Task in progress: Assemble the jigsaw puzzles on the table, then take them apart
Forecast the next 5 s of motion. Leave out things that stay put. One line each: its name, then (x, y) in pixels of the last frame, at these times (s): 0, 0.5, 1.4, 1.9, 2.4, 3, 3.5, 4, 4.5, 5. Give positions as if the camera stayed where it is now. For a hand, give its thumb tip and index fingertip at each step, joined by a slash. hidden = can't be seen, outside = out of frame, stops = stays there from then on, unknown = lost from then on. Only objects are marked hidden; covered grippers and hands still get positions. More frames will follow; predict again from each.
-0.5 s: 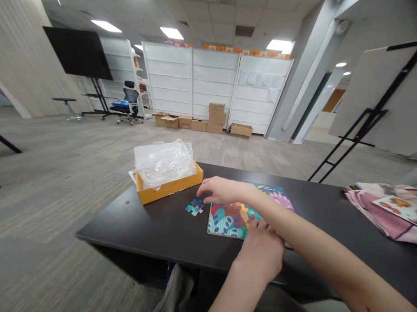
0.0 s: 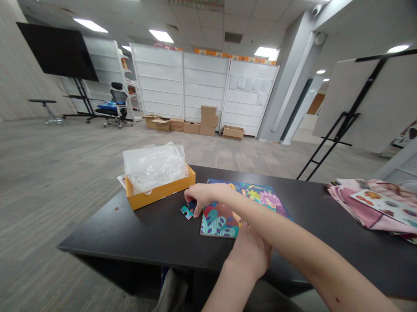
teal and navy jigsaw piece: (189, 210) (271, 173) (252, 197) (252, 194) (252, 193) (251, 192) hidden hidden hidden hidden
clear printed plastic bag: (162, 166) (162, 166) (162, 166) (162, 166) (162, 166) (162, 166) (162, 166) (161, 165) (168, 155) (233, 188)
left hand: (276, 241)/(283, 221) (275, 242)/(273, 237) (253, 202)/(249, 191) (250, 205)/(248, 194) (253, 217)/(254, 214) (254, 218)/(255, 217) (229, 195)/(231, 192) (187, 184)/(181, 179) (191, 178)/(181, 162) (221, 183)/(213, 177)
right hand: (197, 217)/(190, 205) (275, 174)/(272, 171) (260, 192)/(253, 194) (259, 193)/(255, 189) (256, 193)/(256, 190) (255, 195)/(253, 197) (258, 194)/(256, 193) (258, 194)/(255, 195) (259, 195)/(255, 195) (268, 181)/(263, 182)

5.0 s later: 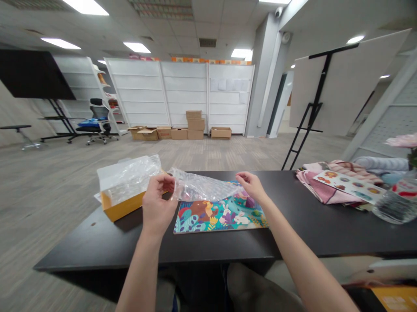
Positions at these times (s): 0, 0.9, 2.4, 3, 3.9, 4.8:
clear printed plastic bag: (203, 187) (199, 200) (209, 200) (207, 203) (211, 194) (215, 199)
purple and navy jigsaw piece: hidden (255, 200) (269, 204) (271, 204) (270, 201) (274, 205)
left hand: (180, 185)/(173, 181) (184, 204)/(178, 201) (196, 202)/(187, 194) (195, 207)/(186, 198) (197, 199)/(191, 192) (196, 202)/(194, 191)
right hand: (236, 176)/(234, 178) (249, 200)/(252, 200) (267, 204)/(267, 202) (270, 205)/(269, 202) (270, 198)/(269, 198) (273, 204)/(273, 205)

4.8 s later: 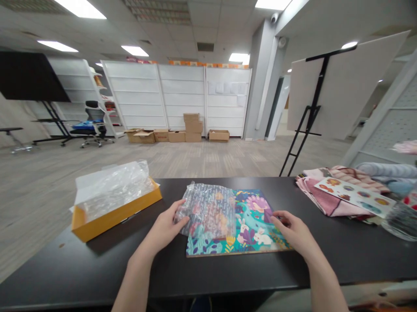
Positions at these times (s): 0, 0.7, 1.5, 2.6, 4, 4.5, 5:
clear printed plastic bag: (208, 211) (196, 205) (193, 204) (213, 204) (213, 205) (212, 205) (215, 203)
purple and navy jigsaw piece: (274, 218) (275, 218) (274, 217) (274, 216) (276, 207) (273, 212) (246, 221)
left hand: (186, 216)/(185, 201) (211, 236)/(208, 216) (205, 228)/(211, 215) (211, 226)/(222, 224) (222, 230)/(228, 221) (223, 229)/(228, 221) (233, 233)/(237, 215)
right hand: (272, 217)/(272, 217) (271, 218)/(271, 215) (271, 219)/(270, 214) (269, 216)/(268, 211) (277, 211)/(280, 203) (271, 213)/(271, 212) (247, 220)/(244, 220)

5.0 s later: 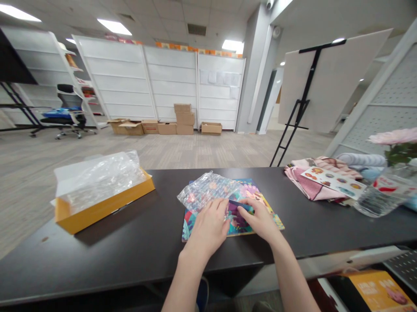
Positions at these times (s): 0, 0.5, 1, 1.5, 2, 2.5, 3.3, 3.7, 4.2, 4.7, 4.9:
purple and navy jigsaw piece: (238, 207) (235, 212) (232, 216) (234, 213) (231, 217) hidden hidden hidden hidden hidden hidden
green leafy jigsaw piece: (278, 222) (278, 222) (278, 222) (278, 222) (278, 222) (278, 222) (276, 221) (273, 210) (237, 207) hidden hidden
left hand: (226, 219)/(230, 202) (227, 218)/(233, 206) (228, 222)/(232, 211) (227, 221)/(233, 208) (231, 223)/(235, 206) (227, 227)/(239, 211) (226, 224)/(231, 208) (232, 222)/(236, 205) (231, 222)/(234, 204) (230, 231)/(233, 206) (230, 231)/(233, 206)
right hand: (240, 206)/(237, 206) (233, 209)/(228, 207) (234, 214)/(235, 211) (235, 210)/(236, 207) (231, 213)/(230, 207) (232, 217)/(231, 217) (276, 220)/(280, 218) (275, 202)/(278, 204) (245, 207)/(241, 203) (262, 226)/(264, 217) (260, 228)/(263, 219)

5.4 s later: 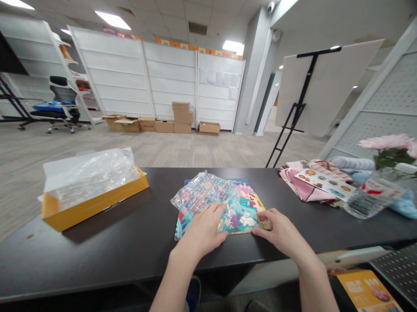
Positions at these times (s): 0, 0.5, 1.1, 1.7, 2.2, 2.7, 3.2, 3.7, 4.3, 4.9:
white rabbit jigsaw piece: (249, 221) (250, 214) (231, 210) hidden hidden hidden hidden hidden hidden hidden
teal jigsaw piece: hidden hidden hidden (254, 206) (249, 205) (229, 204) hidden hidden hidden hidden
teal and white jigsaw piece: hidden hidden hidden hidden hidden hidden (242, 218) (244, 216) (227, 210) (226, 211)
left hand: (224, 230)/(228, 206) (224, 231)/(229, 208) (224, 217)/(231, 202) (225, 230)/(229, 206) (226, 227)/(227, 205) (225, 217)/(229, 199) (222, 223)/(224, 199) (222, 221)/(223, 199) (226, 221)/(226, 198) (223, 218)/(227, 195)
right hand: (256, 229)/(256, 220) (256, 219)/(254, 218) (236, 212)/(235, 209) (256, 210)/(255, 209) (251, 207)/(254, 204) (229, 209)/(228, 196) (248, 223)/(245, 220) (242, 224)/(244, 216) (229, 210)/(229, 199) (231, 218)/(231, 218)

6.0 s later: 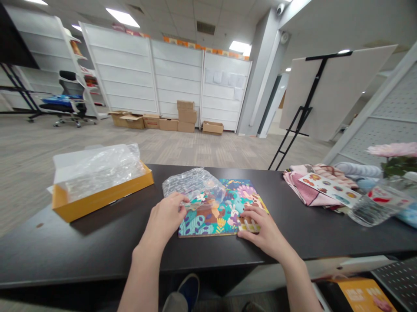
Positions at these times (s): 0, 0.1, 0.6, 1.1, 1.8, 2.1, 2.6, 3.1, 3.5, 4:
colorful animal puzzle board: (227, 206) (227, 206) (226, 207) (238, 207) stops
clear printed plastic bag: (194, 187) (183, 187) (176, 186) (192, 186) (184, 191) stops
left hand: (180, 206)/(187, 204) (173, 206)/(179, 203) (180, 209)/(186, 203) (180, 206)/(188, 201) (220, 222)/(226, 215) (245, 238)/(244, 217) (239, 235)/(239, 213) stops
right hand: (239, 233)/(240, 218) (239, 232)/(240, 218) (241, 231)/(241, 218) (254, 231)/(254, 218) (260, 215)/(260, 212) (248, 228)/(248, 224) (254, 232)/(252, 225) (254, 229)/(254, 225) (253, 224)/(253, 221) (249, 223)/(245, 218)

